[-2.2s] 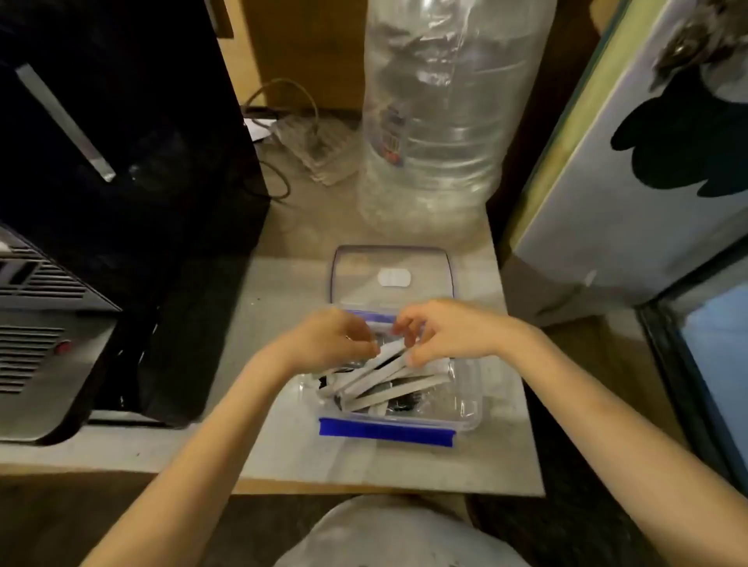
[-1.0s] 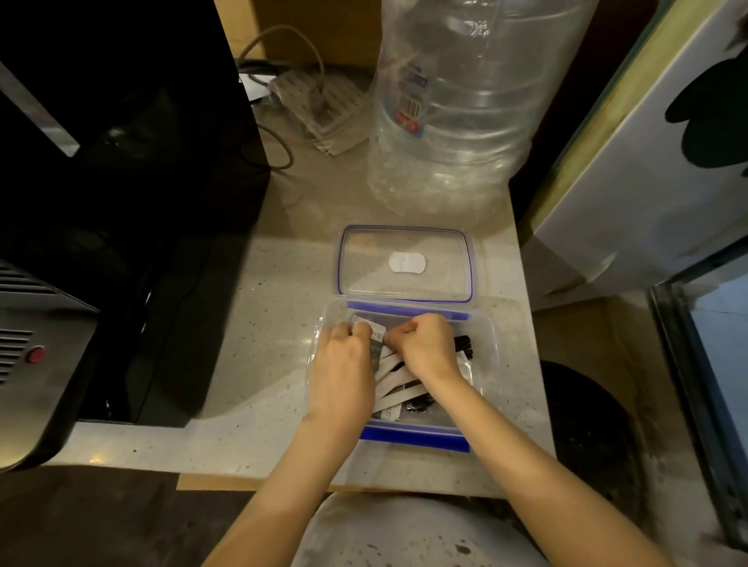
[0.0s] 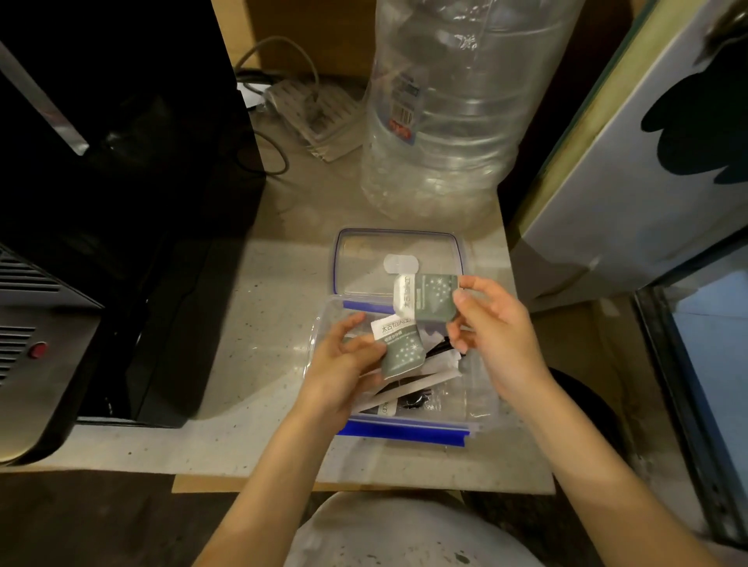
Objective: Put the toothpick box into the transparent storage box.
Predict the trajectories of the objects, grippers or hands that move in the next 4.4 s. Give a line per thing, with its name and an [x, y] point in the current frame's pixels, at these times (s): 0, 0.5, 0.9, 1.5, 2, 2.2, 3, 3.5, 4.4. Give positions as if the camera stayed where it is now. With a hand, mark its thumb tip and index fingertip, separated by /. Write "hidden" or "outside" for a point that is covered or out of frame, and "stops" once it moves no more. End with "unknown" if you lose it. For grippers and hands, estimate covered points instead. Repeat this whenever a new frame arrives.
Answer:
green and white sachet: [399, 347] [414, 339] [421, 355] [428, 363] hidden hidden hidden hidden hidden
green and white sachet: [425, 297] [415, 332] [421, 350] [428, 359] [426, 343] [426, 343] [426, 343] [426, 343] hidden
green and white sachet: hidden hidden hidden hidden [377, 400] [377, 401] [389, 377] [422, 341] [430, 367]
bunch of paper-wrapped stirrers: [417, 378] [417, 378] [417, 378] [396, 358] [395, 348] [397, 346] [399, 348] hidden hidden
left hand: [384, 345]/[374, 315] [405, 337]/[398, 320] [408, 345]/[408, 330] [393, 385]/[398, 358] [373, 370]/[388, 348] [375, 367]/[386, 348] [379, 365]/[385, 348] [413, 338]/[415, 335] [421, 359]/[428, 340]
right hand: [453, 293]/[446, 280] [431, 340]/[438, 321] [429, 334]/[421, 327] [434, 340]/[436, 335] [401, 396]/[381, 390] [391, 403]/[365, 386] [411, 375]/[393, 358] [449, 335]/[442, 298] [409, 350]/[393, 333]

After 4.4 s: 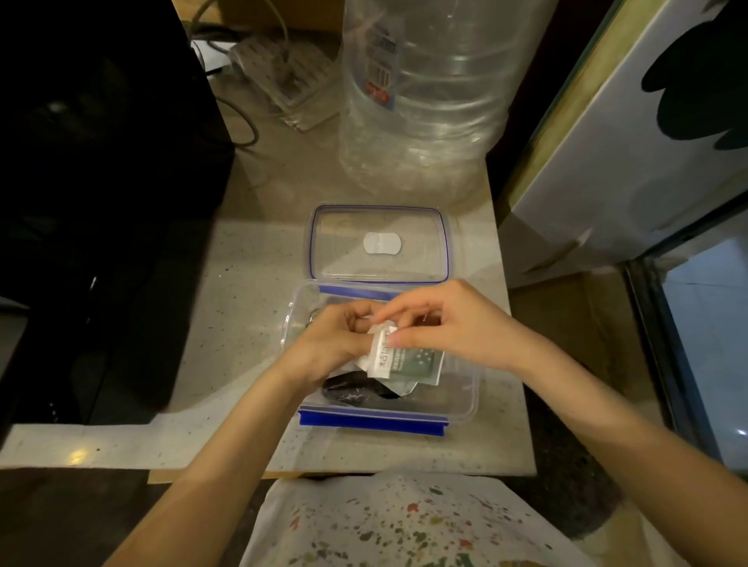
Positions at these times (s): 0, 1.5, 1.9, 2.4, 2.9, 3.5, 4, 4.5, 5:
green and white sachet: [406, 358] [414, 348] [415, 342] [417, 350] [418, 358] [418, 358] [418, 358] [418, 358] hidden
green and white sachet: hidden [316, 328] [316, 328] [316, 328] [312, 330] [328, 302] [353, 299] [406, 309] [419, 349]
bunch of paper-wrapped stirrers: hidden [379, 360] [379, 360] [373, 351] [310, 349] [345, 345] [366, 363] stops
left hand: [398, 347]/[407, 326] [402, 334]/[406, 319] [394, 330]/[393, 328] [378, 352]/[366, 337] [370, 372]/[366, 395] [381, 371]/[374, 374] [351, 311]/[348, 296] [388, 301]/[396, 289] [397, 338]/[398, 324]
right hand: [384, 340]/[368, 322] [421, 334]/[418, 320] [428, 319]/[423, 313] [351, 300]/[340, 293] [327, 322]/[322, 323] [347, 291]/[346, 285] [378, 295]/[376, 287] [416, 286]/[404, 268] [430, 323]/[422, 310]

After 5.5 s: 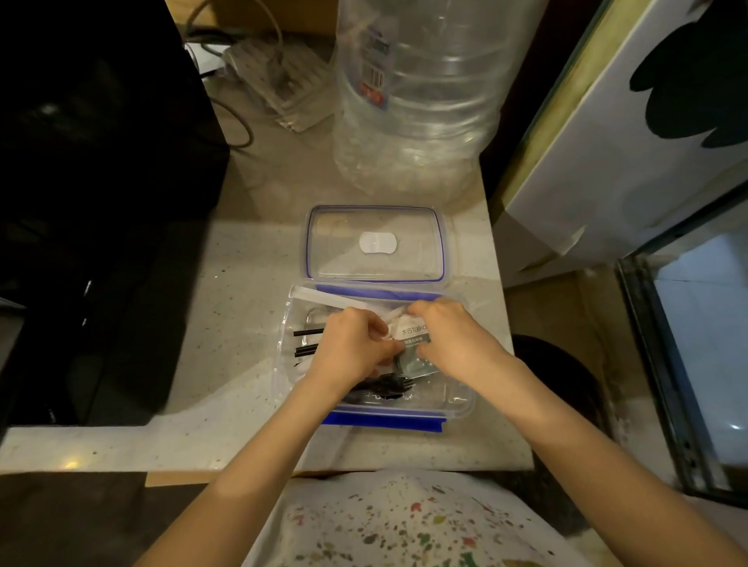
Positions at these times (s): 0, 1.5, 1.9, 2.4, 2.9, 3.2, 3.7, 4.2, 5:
green and white sachet: hidden [388, 326] [395, 329] [443, 309] [441, 328] [441, 353] [425, 379] hidden hidden
green and white sachet: [413, 347] [387, 324] [394, 328] [450, 303] [456, 322] [454, 347] [428, 375] [417, 383] [418, 376]
black cutlery in clear wrappers: [380, 387] [380, 387] [380, 387] [392, 387] [386, 376] [383, 370] [378, 361] [365, 358] [352, 359]
bunch of paper-wrapped stirrers: [364, 358] [364, 358] [364, 358] [346, 333] [347, 329] [344, 320] [335, 320] [392, 322] [389, 323]
long white wrapped straw: [334, 300] [334, 300] [334, 300] [334, 300] [334, 300] [334, 300] [330, 295] [313, 291] [300, 289]
left hand: [402, 343]/[390, 329] [381, 332]/[384, 317] [392, 326]/[396, 306] [417, 387]/[429, 350] [407, 355]/[424, 331] [394, 366]/[394, 360] [383, 372]/[403, 350] [369, 372]/[393, 344] [356, 376]/[391, 342]
right hand: [419, 343]/[405, 308] [390, 330]/[389, 304] [395, 329]/[386, 308] [452, 315]/[444, 314] [449, 336]/[440, 331] [445, 353]/[446, 347] [431, 361]/[424, 358] [412, 383]/[382, 383] [357, 378]/[362, 386]

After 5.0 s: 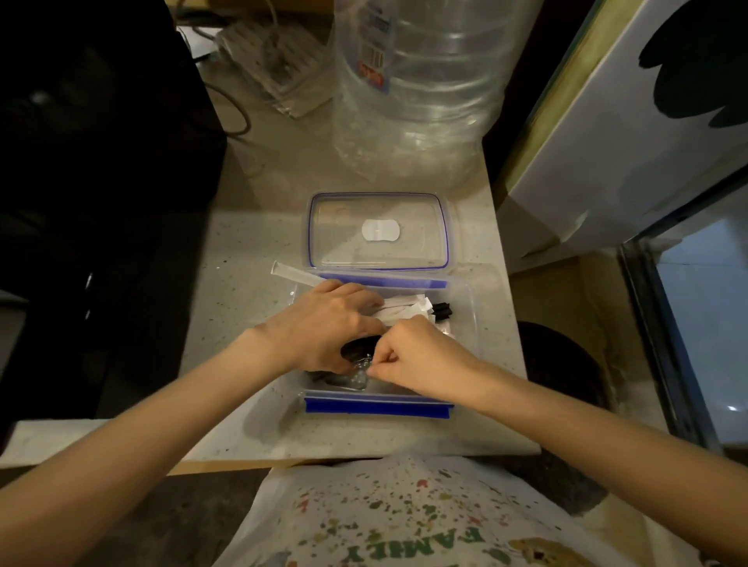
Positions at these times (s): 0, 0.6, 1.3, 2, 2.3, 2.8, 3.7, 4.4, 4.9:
green and white sachet: [349, 378] [339, 376] [337, 367] [441, 313] [440, 334] [436, 305] [442, 363] [431, 369] [436, 366]
black cutlery in clear wrappers: [359, 347] [347, 348] [330, 350] [368, 354] [377, 353] [354, 357] stops
bunch of paper-wrapped stirrers: [396, 310] [386, 310] [380, 311] [377, 319] [389, 315] [361, 322] [361, 322] [361, 322] [377, 319]
long white wrapped straw: [305, 277] [294, 278] [294, 277] [301, 282] [299, 280] [316, 286] [316, 286] [316, 286] [351, 287]
left hand: [362, 364]/[397, 330] [348, 348]/[360, 333] [354, 346]/[360, 334] [369, 362]/[364, 343] [365, 374]/[369, 345] [431, 312]/[437, 307] [431, 349]/[419, 347] [421, 381]/[412, 377] [340, 317]/[353, 292]
right hand: [364, 366]/[368, 374] [346, 372]/[350, 378] [348, 354]/[335, 354] [441, 309]/[437, 289] [436, 321]/[431, 313] [446, 316]/[452, 314] [451, 324]/[452, 328] [445, 360]/[433, 350] [404, 308]/[398, 290]

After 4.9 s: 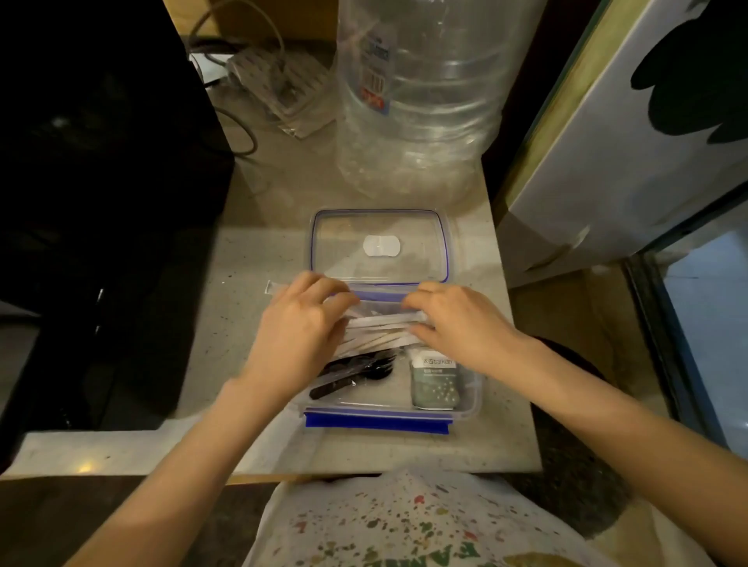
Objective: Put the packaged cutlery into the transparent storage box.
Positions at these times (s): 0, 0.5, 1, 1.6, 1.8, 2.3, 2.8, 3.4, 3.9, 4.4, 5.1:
black cutlery in clear wrappers: [354, 373] [354, 373] [354, 373] [354, 373] [354, 373] [362, 371] [363, 356] [382, 332] [369, 340] [336, 304] [286, 294]
bunch of paper-wrapped stirrers: [375, 334] [351, 341] [351, 336] [370, 334] [372, 333] [372, 332] [378, 328] [379, 325] [379, 321] [379, 321] [346, 353]
left hand: [340, 331]/[353, 307] [302, 319]/[306, 298] [311, 316]/[312, 312] [354, 320]/[367, 316] [355, 319]/[365, 317] [369, 380]/[362, 359] [360, 361]/[366, 360] [395, 356]/[388, 327] [366, 362]/[379, 328] [340, 303]/[343, 301] [297, 290]/[302, 288]
right hand: [403, 323]/[397, 305] [387, 339]/[377, 319] [383, 331]/[378, 317] [419, 344]/[413, 339] [416, 345]/[411, 338] [395, 338]/[388, 325] [413, 322]/[408, 326] [404, 321]/[391, 311] [405, 332]/[394, 319] [408, 283]/[397, 291] [382, 351]/[361, 341]

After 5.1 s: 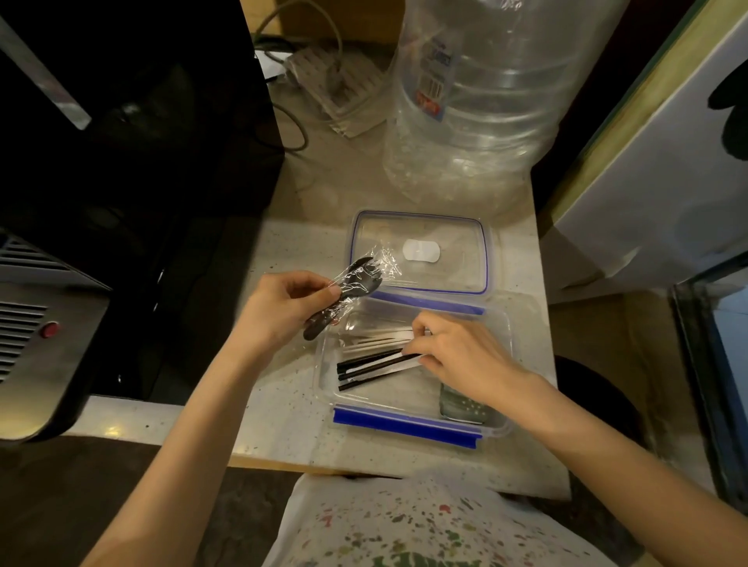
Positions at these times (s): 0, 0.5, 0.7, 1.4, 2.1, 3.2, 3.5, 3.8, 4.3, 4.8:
black cutlery in clear wrappers: [347, 293] [356, 299] [357, 299] [354, 291] [398, 319] [406, 338] [411, 348] [419, 350] [425, 345] [411, 381]
bunch of paper-wrapped stirrers: [380, 354] [379, 353] [378, 345] [386, 334] [399, 327] [399, 327] [399, 327] [399, 327] [399, 327] [420, 342]
left hand: [339, 287]/[344, 286] [345, 296]/[352, 295] [345, 296]/[352, 294] [346, 285]/[352, 284] [394, 321]/[395, 317] [400, 330]/[402, 324] [406, 341]/[409, 336] [414, 334]/[415, 354] [416, 363]/[435, 345] [411, 349]/[404, 370]
right hand: [414, 356]/[394, 344] [418, 355]/[403, 339] [412, 346]/[398, 323] [427, 323]/[414, 314] [434, 298]/[426, 302] [447, 321]/[443, 291] [438, 321]/[435, 299] [445, 318]/[448, 303] [447, 326]/[444, 294] [436, 374]/[418, 356]

